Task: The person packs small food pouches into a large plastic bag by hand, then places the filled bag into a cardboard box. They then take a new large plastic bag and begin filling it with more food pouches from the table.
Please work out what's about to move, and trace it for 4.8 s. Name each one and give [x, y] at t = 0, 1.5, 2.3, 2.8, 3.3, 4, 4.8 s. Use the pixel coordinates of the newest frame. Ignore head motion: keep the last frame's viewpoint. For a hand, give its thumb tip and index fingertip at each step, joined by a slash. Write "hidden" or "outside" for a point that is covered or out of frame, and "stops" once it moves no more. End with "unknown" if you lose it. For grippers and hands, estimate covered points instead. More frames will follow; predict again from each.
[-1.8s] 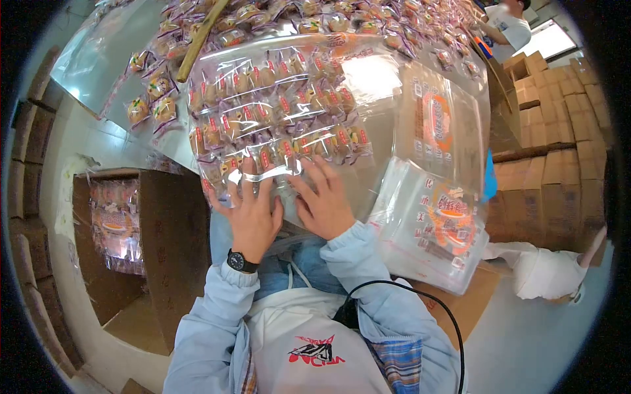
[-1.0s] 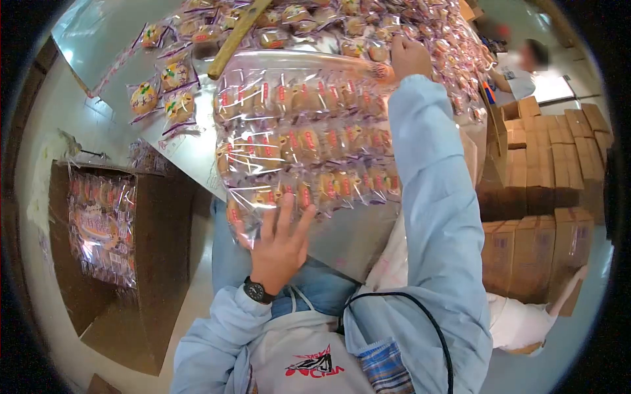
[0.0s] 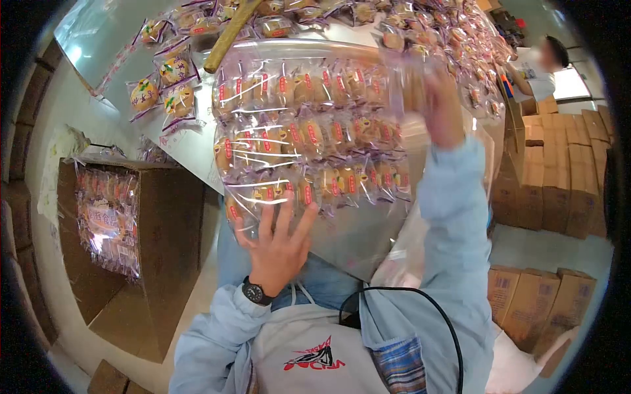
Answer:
large clear plastic bag of pouches: [311, 148] [305, 162] [304, 161] [315, 156] [319, 157] [333, 159] [338, 187]
handful of small wrapped food pouches: [406, 89] [332, 212] [331, 197] hidden hidden hidden hidden
left hand: [301, 233]/[312, 205] [304, 217]/[303, 203] [300, 216]/[295, 191] [299, 217]/[300, 198] [299, 222]/[293, 198] [299, 228]/[296, 200] [325, 251]/[338, 235]
right hand: [420, 78]/[403, 59] [325, 216]/[331, 208] [325, 210]/[321, 187] [308, 203]/[306, 183] [322, 211]/[315, 188] [322, 240]/[318, 220] outside

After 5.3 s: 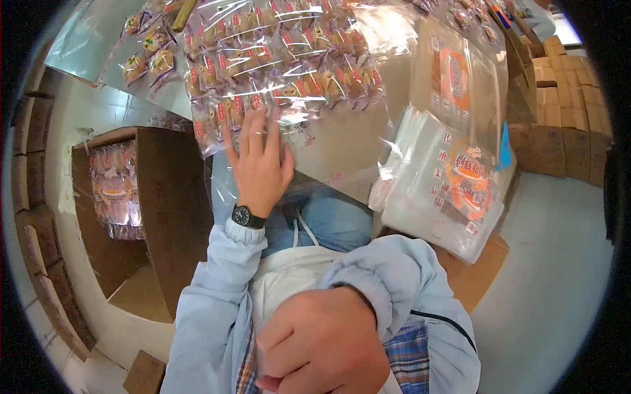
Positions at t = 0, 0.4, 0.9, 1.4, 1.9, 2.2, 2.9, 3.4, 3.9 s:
large clear plastic bag of pouches: [286, 84] [284, 82] [284, 72] [278, 73] [280, 71] [281, 67] [289, 54] [281, 65] [278, 65]
left hand: [284, 146]/[275, 109] [284, 140]/[273, 103] [270, 164]/[269, 139] [213, 159]/[214, 157] [209, 167]/[208, 160] [203, 169]/[198, 157] [283, 130]/[285, 110] [289, 132]/[288, 101] [283, 113]/[277, 88]
right hand: outside [291, 351]/[291, 339] [309, 184]/[307, 145] [247, 181]/[226, 168] [226, 147]/[209, 140] [227, 161]/[215, 156] [315, 99]/[311, 87] [301, 92]/[306, 84] [322, 107]/[317, 87]

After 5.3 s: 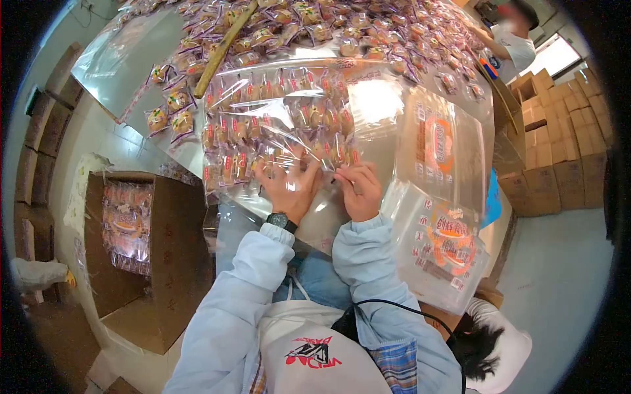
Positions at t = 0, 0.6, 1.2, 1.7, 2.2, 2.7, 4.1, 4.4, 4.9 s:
left hand: [316, 171]/[317, 153] [320, 180]/[315, 154] [328, 174]/[331, 157] [315, 195]/[313, 175] [222, 187]/[207, 170] [222, 213]/[217, 201] [252, 178]/[257, 152] [246, 183]/[254, 155] [270, 211]/[274, 201]
right hand: [336, 176]/[339, 172] [356, 174]/[362, 172] [353, 173]/[358, 176] [328, 196]/[335, 192] [257, 190]/[255, 158] [272, 179]/[258, 158] [303, 171]/[294, 154] [302, 164]/[296, 149] [326, 198]/[323, 185]

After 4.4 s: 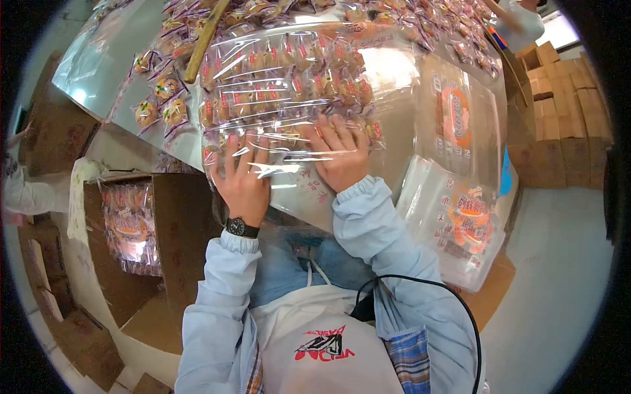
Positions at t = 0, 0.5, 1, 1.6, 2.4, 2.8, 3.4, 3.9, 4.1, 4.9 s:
left hand: [255, 173]/[262, 141] [286, 203]/[291, 192] [305, 184]/[296, 184] [258, 196]/[243, 198] [225, 196]/[235, 199] [221, 207]/[224, 203] [363, 183]/[376, 168] [352, 167]/[364, 152] [347, 200]/[362, 185] [318, 164]/[325, 150]
right hand: [317, 146]/[310, 131] [347, 183]/[344, 169] [301, 168]/[297, 159] [269, 202]/[270, 193] [245, 194]/[245, 186] [217, 182]/[215, 178] [381, 161]/[384, 146] [384, 173]/[378, 157] [388, 169]/[388, 153] [336, 185]/[324, 180]

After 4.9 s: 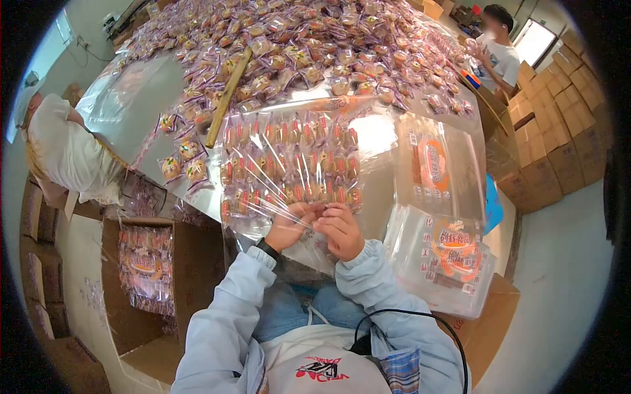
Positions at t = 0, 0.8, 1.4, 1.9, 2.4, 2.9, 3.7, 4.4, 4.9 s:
large clear plastic bag of pouches: [291, 175] [300, 185] [299, 191] [296, 193] [296, 194] [293, 185] [298, 193] [293, 192] [293, 191]
left hand: [313, 216]/[318, 204] [311, 250]/[312, 226] [306, 246]/[311, 220] [309, 259]/[310, 222] [311, 256]/[311, 225] [355, 289]/[361, 270] [305, 272]/[305, 249] [252, 272]/[249, 257] [255, 271]/[252, 254]
right hand: [326, 229]/[316, 225] [336, 275]/[335, 267] [338, 278]/[338, 273] [331, 328]/[328, 323] [405, 336]/[406, 335] [319, 290]/[319, 284] [365, 281]/[360, 269] [378, 281]/[370, 269] [383, 288]/[376, 278]

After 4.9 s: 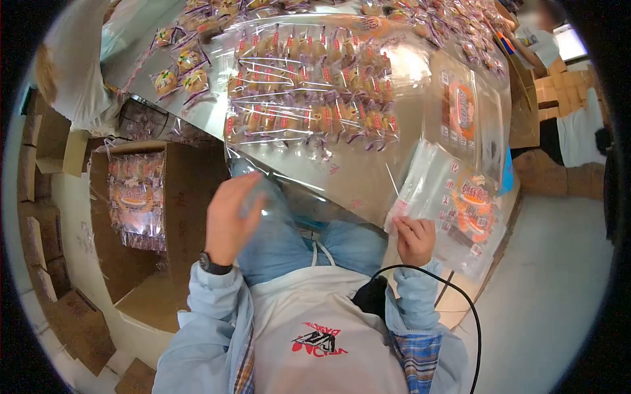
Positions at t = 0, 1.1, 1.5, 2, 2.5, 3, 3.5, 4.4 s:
large clear plastic bag of pouches: [311, 106] [318, 104] [319, 102] [318, 104] [320, 103] [322, 97] [320, 101] [314, 97]
left hand: [260, 198]/[258, 178] [305, 159]/[311, 126] [302, 162]/[302, 125] [306, 161]/[304, 126] [311, 157]/[316, 124] [312, 159]/[314, 124] [312, 167]/[316, 147] [315, 166]/[317, 133]
right hand: [400, 231]/[396, 219] [372, 225]/[371, 209] [371, 225]/[372, 214] [369, 221]/[370, 211] [372, 219]/[371, 211] [373, 220]/[370, 211] [370, 215]/[381, 211] [359, 220]/[357, 197]

